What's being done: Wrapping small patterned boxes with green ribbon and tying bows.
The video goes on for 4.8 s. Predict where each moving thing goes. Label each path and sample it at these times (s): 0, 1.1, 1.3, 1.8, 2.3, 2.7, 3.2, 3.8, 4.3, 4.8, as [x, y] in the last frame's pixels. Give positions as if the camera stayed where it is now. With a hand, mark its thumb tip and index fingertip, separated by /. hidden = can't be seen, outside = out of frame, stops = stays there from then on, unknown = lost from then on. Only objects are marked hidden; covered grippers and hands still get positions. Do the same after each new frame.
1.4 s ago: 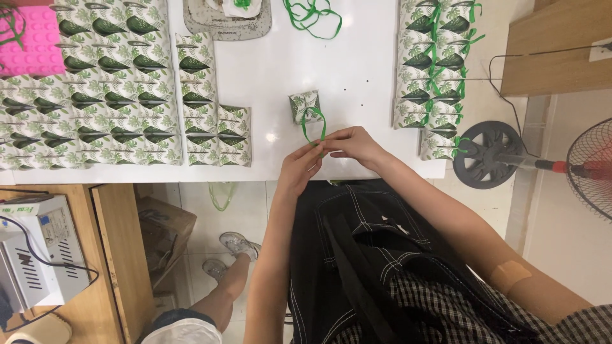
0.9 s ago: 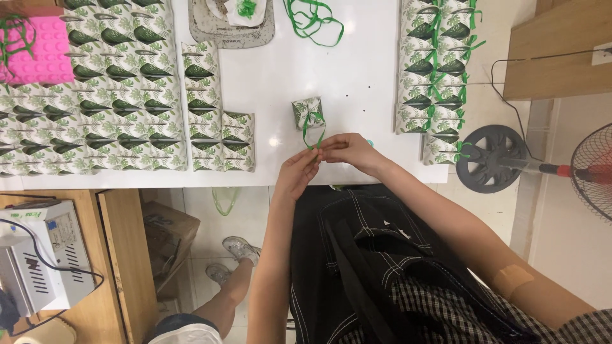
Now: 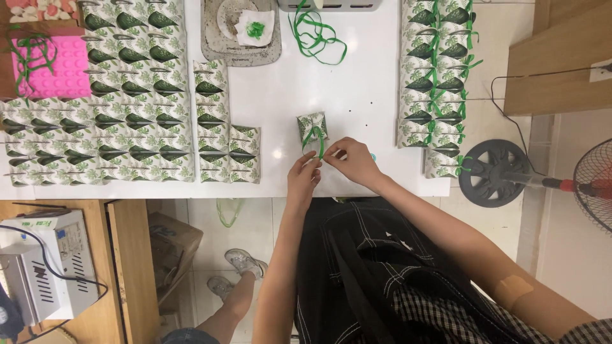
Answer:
small leaf-patterned box: [312, 128] [312, 128] [312, 128] [312, 128] [317, 132] [316, 129] [319, 121] [324, 119] stops
green ribbon piece: [315, 139] [315, 149] [317, 149] [308, 150] [318, 143] [321, 142] [319, 130] stops
left hand: [316, 162]/[315, 154] [317, 161]/[321, 165] [317, 161]/[318, 164] [295, 166]/[296, 162] [287, 148]/[284, 140] [292, 152]/[290, 141] [324, 138]/[316, 108] [321, 148]/[300, 109] [319, 142]/[306, 131] [305, 137]/[303, 137]
right hand: [325, 158]/[327, 156] [333, 146]/[332, 141] [330, 155]/[327, 160] [326, 146]/[325, 148] [353, 136]/[354, 137] [358, 135]/[362, 135] [326, 135]/[331, 111] [335, 140]/[345, 109] [333, 130]/[338, 125] [337, 128]/[339, 126]

